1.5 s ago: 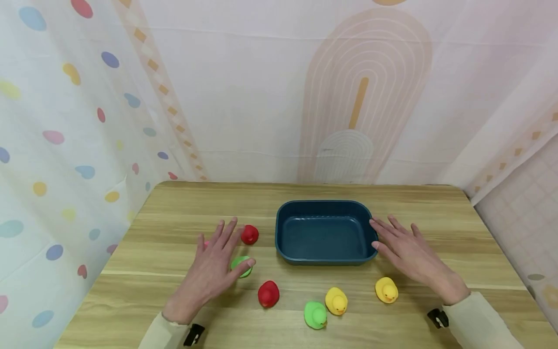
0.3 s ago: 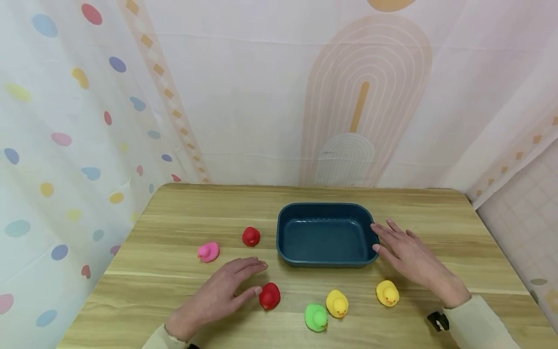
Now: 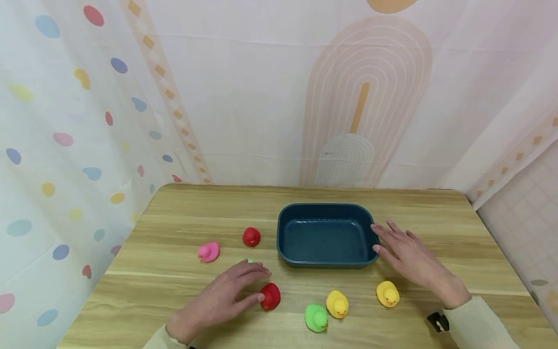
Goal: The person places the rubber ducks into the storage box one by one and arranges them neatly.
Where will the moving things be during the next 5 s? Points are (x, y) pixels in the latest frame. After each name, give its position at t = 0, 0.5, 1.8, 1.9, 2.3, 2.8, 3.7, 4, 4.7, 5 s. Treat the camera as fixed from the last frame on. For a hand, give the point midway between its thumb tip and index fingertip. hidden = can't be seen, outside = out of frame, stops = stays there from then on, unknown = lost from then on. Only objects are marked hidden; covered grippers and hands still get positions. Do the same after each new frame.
red rubber duck: (270, 297) (271, 297) (281, 267) (281, 265) (286, 254) (291, 240) (297, 225) (298, 227) stops
left hand: (256, 285) (259, 298) (270, 269) (271, 267) (274, 256) (278, 240) (284, 223) (286, 226) stops

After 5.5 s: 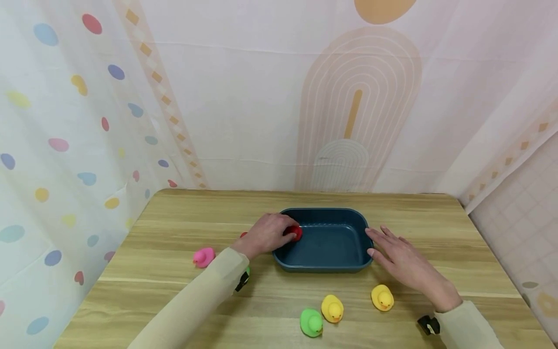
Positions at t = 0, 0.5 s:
left hand: (284, 230) (271, 231)

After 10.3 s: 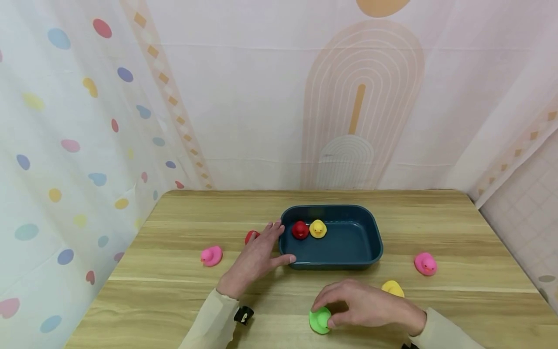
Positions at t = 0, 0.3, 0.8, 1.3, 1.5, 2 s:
green rubber duck: (321, 320) (321, 321) (320, 318) (319, 303) (320, 297) (325, 282)
right hand: (305, 317) (305, 318) (306, 318) (306, 305) (308, 298) (315, 281)

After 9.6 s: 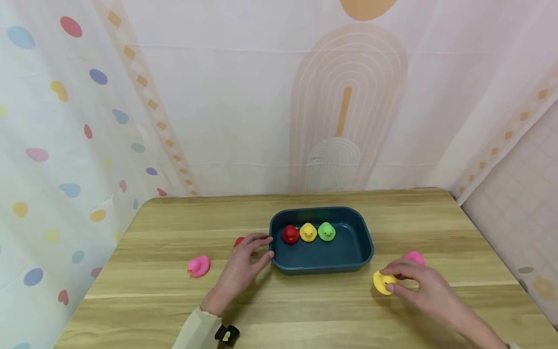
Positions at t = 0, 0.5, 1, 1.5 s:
yellow rubber duck: (385, 282) (378, 262) (367, 241) (353, 228)
right hand: (368, 279) (363, 257) (353, 235) (339, 224)

